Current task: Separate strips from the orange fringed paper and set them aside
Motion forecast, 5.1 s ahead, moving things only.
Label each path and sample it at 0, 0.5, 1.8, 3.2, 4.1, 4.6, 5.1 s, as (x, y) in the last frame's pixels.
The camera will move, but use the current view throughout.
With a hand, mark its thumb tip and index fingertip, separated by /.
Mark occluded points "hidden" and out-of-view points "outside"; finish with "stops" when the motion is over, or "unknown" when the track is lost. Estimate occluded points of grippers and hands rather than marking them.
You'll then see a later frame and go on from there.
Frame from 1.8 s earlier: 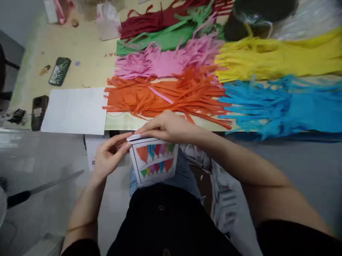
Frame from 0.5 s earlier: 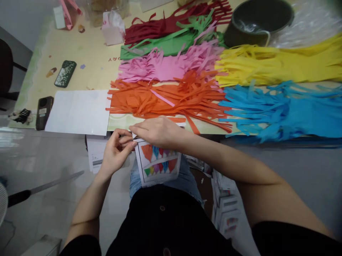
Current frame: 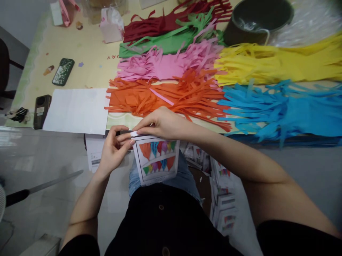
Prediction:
packet with printed tassel garland card: (156, 158) (156, 159) (159, 153) (157, 155) (158, 157) (153, 156) (130, 159)
left hand: (136, 142)/(128, 131) (136, 142)/(132, 132) (166, 125)/(166, 124) (165, 128)/(164, 129) (164, 131)/(167, 130) (145, 140)/(150, 134) (123, 143)/(125, 140)
right hand: (138, 132)/(134, 134) (138, 135)/(133, 136) (167, 131)/(159, 117) (166, 132)/(155, 119) (167, 135)/(156, 120) (164, 132)/(156, 127) (133, 139)/(129, 137)

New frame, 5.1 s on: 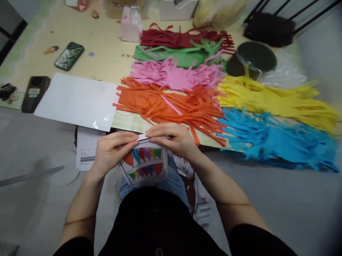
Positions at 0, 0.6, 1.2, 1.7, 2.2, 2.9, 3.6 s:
packet with printed tassel garland card: (144, 161) (97, 162) (98, 154) (99, 156) (123, 165) (155, 173) (160, 173)
left hand: (137, 142)/(139, 140) (90, 149)/(93, 147) (95, 134)/(97, 134) (94, 132)/(96, 132) (110, 140)/(112, 135) (144, 145)/(145, 139) (146, 149)/(153, 141)
right hand: (149, 141)/(145, 138) (107, 115)/(100, 111) (96, 117)/(87, 118) (93, 112)/(87, 104) (119, 141)/(115, 121) (150, 141)/(151, 123) (155, 143)/(158, 140)

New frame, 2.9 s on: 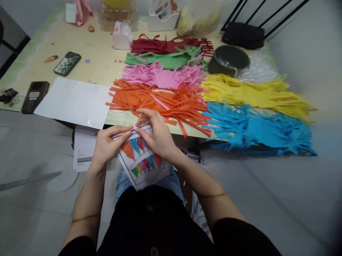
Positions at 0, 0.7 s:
right hand: (136, 129)/(135, 112) (141, 130)/(143, 127)

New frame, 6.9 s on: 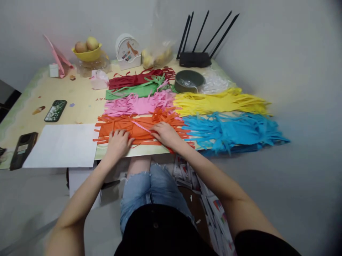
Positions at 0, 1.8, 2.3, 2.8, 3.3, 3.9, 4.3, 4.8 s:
orange fringed paper sheet: (138, 130) hidden (112, 129) (116, 116) (118, 122) (124, 133) (129, 125) (131, 134)
right hand: (151, 134)/(150, 131) (143, 121)/(141, 115) (130, 118)/(118, 118) (145, 103)/(136, 100) (161, 110)/(141, 108) (136, 114)/(141, 121) (144, 124)/(151, 123) (158, 130)/(154, 129)

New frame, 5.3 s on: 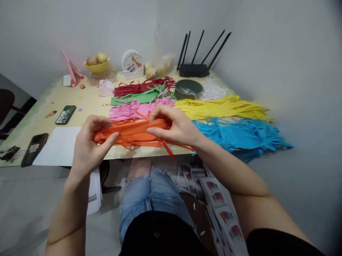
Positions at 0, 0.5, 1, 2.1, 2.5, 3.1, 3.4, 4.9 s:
orange fringed paper sheet: (131, 132) (132, 131) (132, 135) (137, 134) (141, 136) (142, 136) (143, 138) (154, 111)
left hand: (120, 135)/(114, 126) (121, 138)/(117, 137) (116, 137)/(116, 139) (125, 144)/(124, 134) (136, 139)/(134, 146) (129, 136)/(133, 136) (133, 140)/(137, 142) (165, 112)/(164, 113)
right hand: (146, 129)/(152, 127) (144, 130)/(144, 132) (150, 131)/(142, 133) (154, 132)/(153, 133) (152, 135)/(151, 138) (156, 132)/(151, 130) (158, 135)/(150, 137) (159, 105)/(155, 106)

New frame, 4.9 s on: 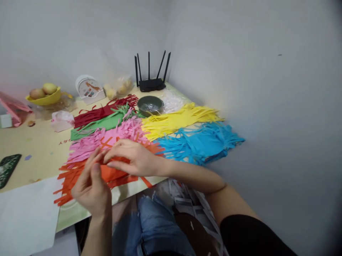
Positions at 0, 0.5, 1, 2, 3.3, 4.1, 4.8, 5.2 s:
orange fringed paper sheet: (107, 168) (108, 179) (109, 188) (96, 210) (81, 241) (76, 249) (30, 212) (30, 212)
right hand: (109, 160)/(107, 159) (147, 110)/(149, 106) (149, 103)/(149, 102) (84, 209)/(79, 199) outside/(58, 235) (39, 245)/(40, 250) (38, 196)/(34, 185) (42, 215)/(39, 204)

